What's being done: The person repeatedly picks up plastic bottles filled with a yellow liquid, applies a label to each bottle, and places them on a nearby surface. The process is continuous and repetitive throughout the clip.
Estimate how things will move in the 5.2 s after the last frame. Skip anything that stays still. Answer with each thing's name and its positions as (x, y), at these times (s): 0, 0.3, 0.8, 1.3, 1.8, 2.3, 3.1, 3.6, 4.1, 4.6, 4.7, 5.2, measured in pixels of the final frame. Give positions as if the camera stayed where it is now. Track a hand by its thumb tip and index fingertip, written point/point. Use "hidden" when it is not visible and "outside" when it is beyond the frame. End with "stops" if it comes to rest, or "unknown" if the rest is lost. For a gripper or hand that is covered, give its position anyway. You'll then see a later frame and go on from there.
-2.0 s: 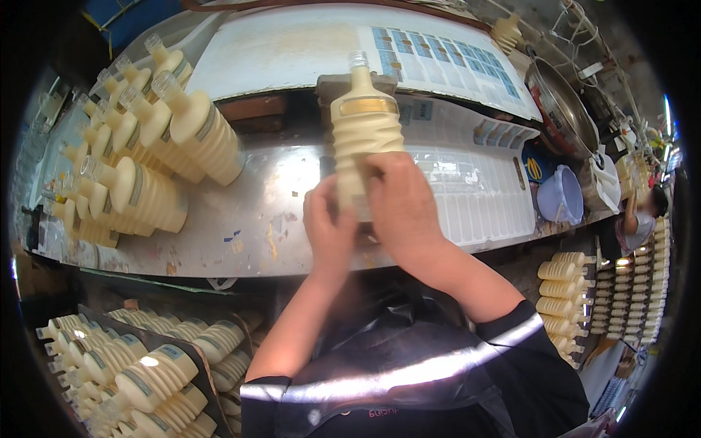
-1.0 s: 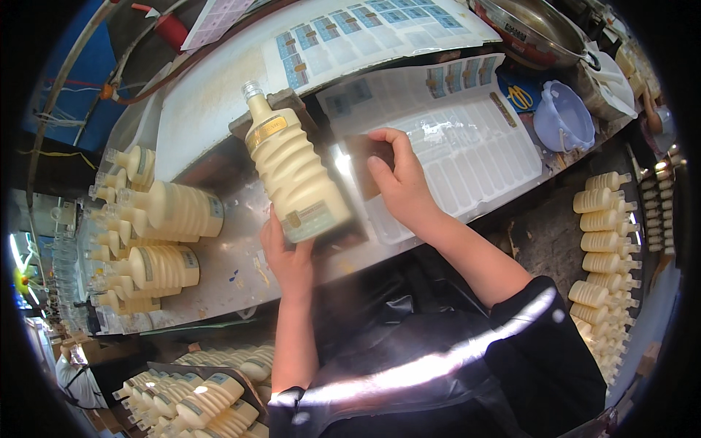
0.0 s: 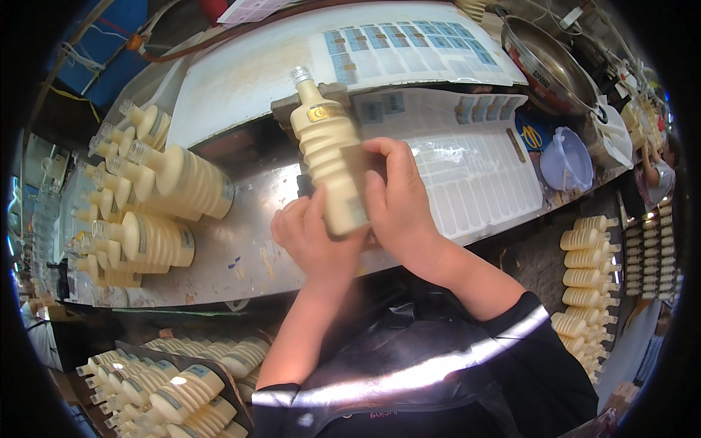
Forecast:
cream ribbed bottle with gold and blue labels: (331, 159) (331, 149) (334, 162) (338, 163) (346, 203) (158, 294) (126, 292) stops
cream ribbed bottle: hidden hidden hidden hidden hidden hidden hidden (569, 326) (567, 326) (556, 292) (548, 276) (357, 170)
flat brown scraper card: (360, 166) (340, 172) (392, 176) (381, 138) (385, 153) (418, 125) (518, 201) (564, 355) (570, 333) (574, 322) (581, 316) (428, 227)
left hand: (361, 218)/(324, 187) (355, 212)/(322, 186) (341, 218)/(291, 185) (294, 107)/(301, 108) (335, 194)/(319, 169) (119, 287)/(116, 299) (101, 290)/(101, 302) unknown
right hand: (375, 174)/(372, 144) (354, 185)/(349, 153) (394, 180)/(395, 153) (386, 141)/(386, 112) (384, 143)/(377, 120) (419, 113)/(410, 95) (529, 185)/(523, 177) (579, 342)/(584, 351) (587, 321)/(592, 330) (580, 297)/(583, 296) (582, 288)/(585, 284) (384, 175)/(379, 147)

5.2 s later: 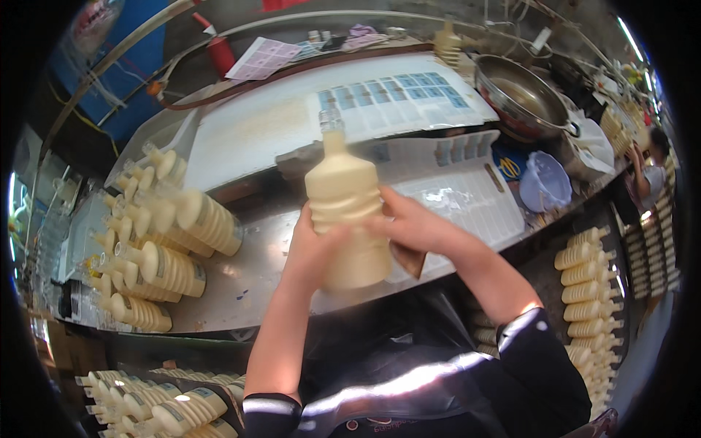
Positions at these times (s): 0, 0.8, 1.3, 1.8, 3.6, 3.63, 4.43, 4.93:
cream ribbed bottle: (347, 214) (315, 223) (312, 221) (319, 215) (325, 208) stops
flat brown scraper card: (409, 256) (480, 232) (491, 235) (481, 263) (377, 215) (374, 212) (364, 211) (367, 202)
gold label strip: (494, 178) (494, 178) (493, 180) (477, 202) (315, 191) (314, 189) (313, 178) (314, 179)
left hand: (348, 226)/(336, 197) (316, 233)/(284, 206) (311, 230)/(282, 206) (315, 226)/(286, 204) (298, 189)/(293, 189) (297, 186)/(291, 186) (294, 186)/(291, 191) (291, 179)/(284, 175)
right hand: (367, 214)/(364, 193) (479, 204)/(484, 192) (499, 206)/(500, 204) (483, 232)/(479, 220) (342, 180)/(341, 189) (339, 175)/(338, 183) (333, 172)/(337, 179) (336, 165)/(334, 165)

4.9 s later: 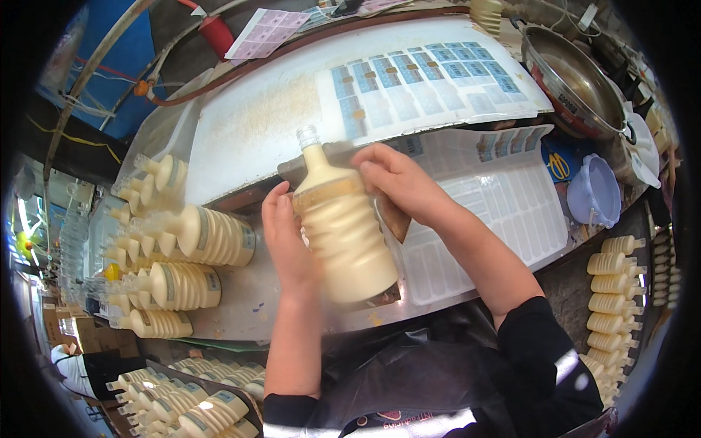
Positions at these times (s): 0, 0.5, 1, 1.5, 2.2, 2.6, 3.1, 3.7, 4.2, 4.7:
flat brown scraper card: (394, 217) (382, 232) (381, 231) (390, 227) (389, 227) (388, 227) (387, 227) (390, 225) (394, 189) (391, 182)
left hand: (298, 195)/(291, 186) (320, 190)/(305, 181) (316, 189)/(304, 180) (314, 189)/(306, 180) (319, 189)/(307, 180) (321, 187)/(310, 181) (321, 187)/(308, 180) (314, 187)/(309, 181) (318, 185)/(310, 180) (297, 199)/(311, 183)
right hand: (355, 172)/(353, 168) (343, 184)/(349, 173) (342, 183)/(348, 174) (349, 176)/(344, 172) unknown

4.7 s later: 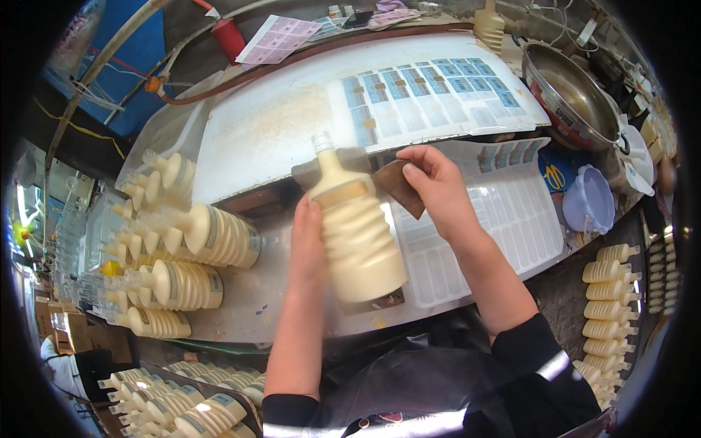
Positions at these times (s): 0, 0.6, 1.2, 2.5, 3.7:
flat brown scraper card: (401, 187) (386, 222) (389, 223) (399, 211) (395, 219)
left hand: (309, 200)/(322, 187) (314, 189)/(326, 186) (308, 192)/(325, 183) (346, 201)/(325, 186) (321, 204)/(320, 186)
right hand: (402, 163)/(397, 160) (351, 183)/(364, 178) (356, 184)/(367, 178) (369, 179)/(365, 179) (366, 181)/(363, 179)

